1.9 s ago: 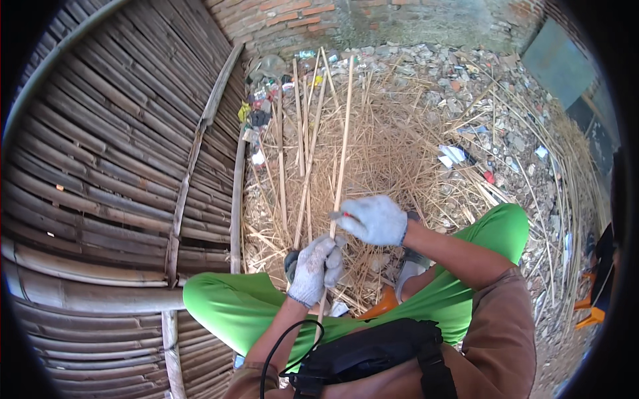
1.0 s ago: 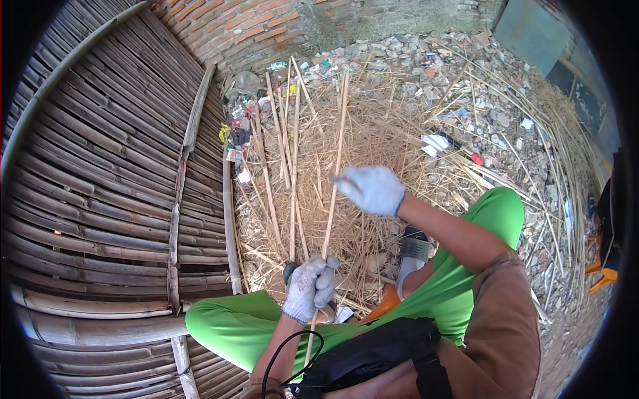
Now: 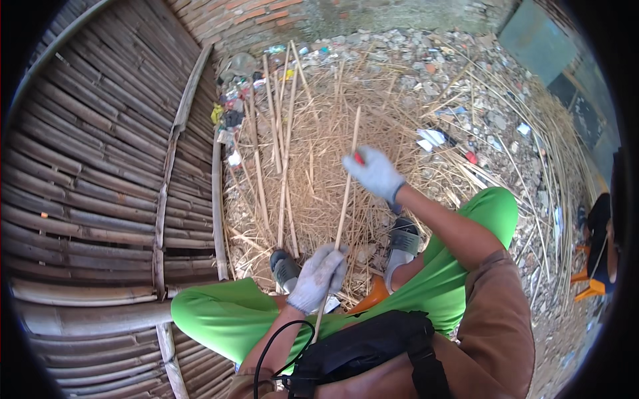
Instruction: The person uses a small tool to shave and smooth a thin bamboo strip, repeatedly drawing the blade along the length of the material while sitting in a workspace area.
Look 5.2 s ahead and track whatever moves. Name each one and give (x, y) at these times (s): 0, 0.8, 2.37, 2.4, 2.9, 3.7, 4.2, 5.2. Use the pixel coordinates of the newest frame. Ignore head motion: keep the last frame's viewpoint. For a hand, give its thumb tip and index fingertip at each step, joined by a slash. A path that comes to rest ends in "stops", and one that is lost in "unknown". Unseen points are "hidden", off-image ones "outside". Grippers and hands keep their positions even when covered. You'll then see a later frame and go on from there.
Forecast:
thin bamboo strip: (340, 229) (326, 232) (335, 233) (336, 234) (331, 230) (339, 232) (333, 234) (338, 230)
red utility knife: (359, 159) (341, 191) (358, 145) (361, 139) (344, 195) (376, 131) (352, 162) (369, 140)
left hand: (340, 251)/(347, 254) (328, 249)/(337, 250) (331, 255)/(341, 257) (332, 255)/(341, 257) (331, 252)/(337, 248) (338, 252)/(343, 252) (329, 253)/(335, 249) (333, 257)/(337, 248)
right hand: (345, 161)/(358, 166) (332, 189)/(351, 188) (346, 158)/(363, 162) (350, 149)/(366, 154) (337, 195)/(353, 193) (365, 133)/(376, 140) (341, 166)/(361, 169) (365, 144)/(370, 144)

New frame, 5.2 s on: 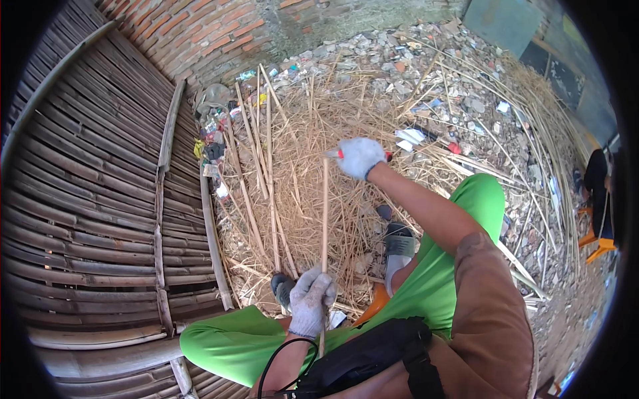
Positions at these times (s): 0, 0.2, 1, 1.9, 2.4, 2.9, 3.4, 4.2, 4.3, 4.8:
thin bamboo strip: (324, 249) (325, 250) (318, 252) (325, 252) (327, 253) (327, 249) (363, 238) (297, 202) (311, 198) (334, 225)
red utility knife: (342, 154) (347, 149) (327, 201) (343, 165) (339, 166) (342, 173) (403, 125) (316, 224) (332, 194) (390, 90)
left hand: (324, 276)/(326, 267) (322, 276)/(326, 265) (319, 273)/(319, 263) (324, 272)/(323, 262) (327, 276)/(325, 266) (324, 270)/(328, 262) (338, 311)/(339, 303) (310, 299)/(321, 283) (318, 303)/(327, 286) (326, 330)/(334, 315)
right hand: (338, 159)/(344, 157) (343, 155)/(351, 154) (323, 196)/(334, 193) (339, 164)/(349, 165) (332, 171)/(344, 169) (321, 165)/(327, 180) (392, 85)/(387, 101) (285, 241)/(301, 241) (295, 213)/(307, 218) (354, 75)/(353, 100)

